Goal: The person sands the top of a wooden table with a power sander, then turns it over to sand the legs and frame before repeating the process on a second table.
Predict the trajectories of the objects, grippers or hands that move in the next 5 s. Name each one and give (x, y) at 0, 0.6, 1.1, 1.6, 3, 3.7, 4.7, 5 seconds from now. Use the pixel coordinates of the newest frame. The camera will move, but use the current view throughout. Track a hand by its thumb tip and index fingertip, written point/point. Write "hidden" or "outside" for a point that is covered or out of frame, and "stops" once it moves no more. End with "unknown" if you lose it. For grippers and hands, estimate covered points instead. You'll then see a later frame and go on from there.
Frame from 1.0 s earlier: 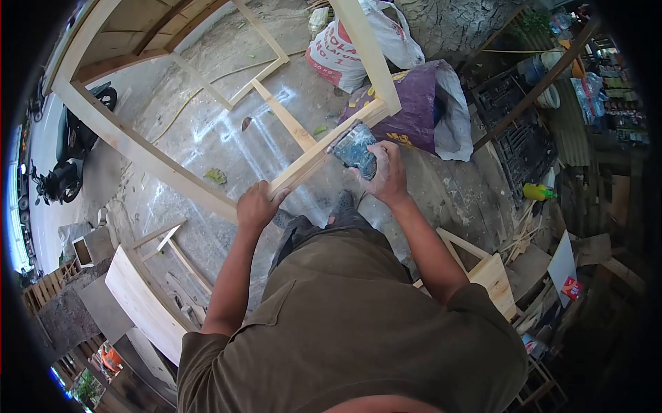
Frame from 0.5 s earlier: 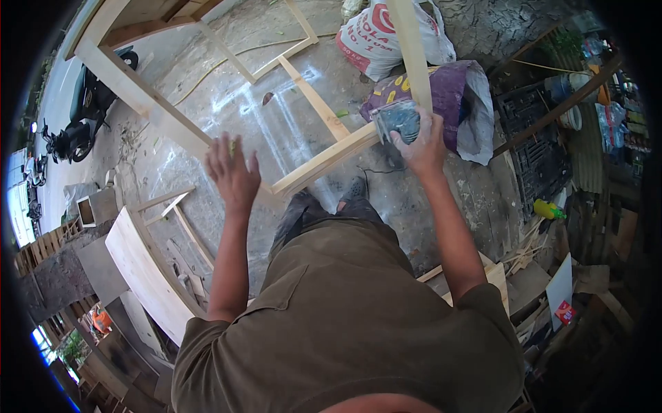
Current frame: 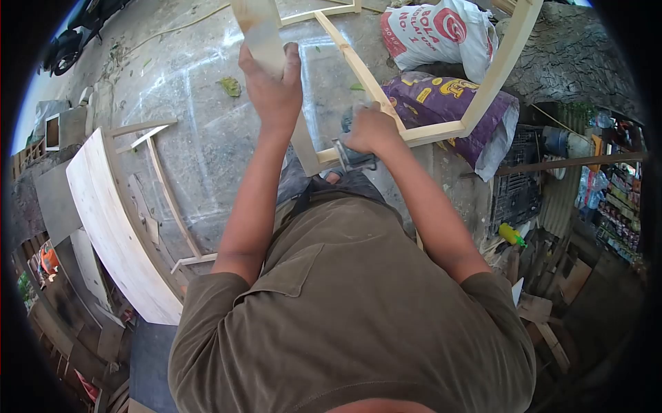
blue power sander: (352, 148) (353, 139) (433, 122) (387, 135) (429, 130) (349, 140) (453, 118) (435, 125)
left hand: (299, 49)/(249, 40) (304, 50)/(247, 33) (289, 42)/(246, 38) (312, 57)/(263, 30) (376, 158)/(389, 131) (269, 6)/outside (268, 0)/outside outside
right hand: (348, 138)/(364, 106) (348, 132)/(364, 99) (427, 111)/(443, 88) (383, 131)/(391, 104) (430, 125)/(436, 111) (323, 132)/(333, 111) (451, 119)/(463, 111) (425, 138)/(452, 113)

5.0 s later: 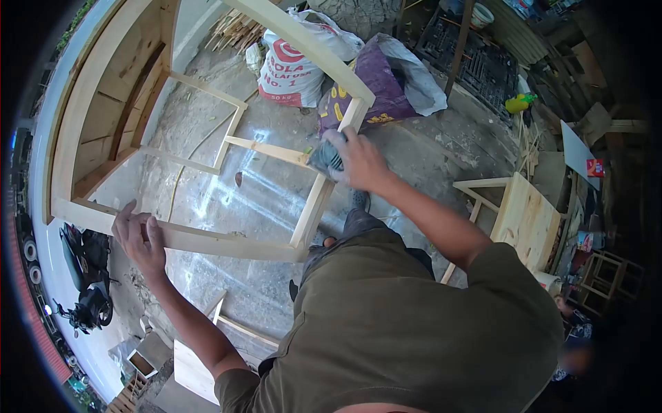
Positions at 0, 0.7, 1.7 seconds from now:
blue power sander: (330, 157) (350, 144) (280, 225)
left hand: (149, 214)/(142, 211) (106, 223)/(110, 216) (111, 232)/(136, 217)
right hand: (336, 170)/(329, 135) (357, 158)/(365, 128) (271, 209)/(279, 207)

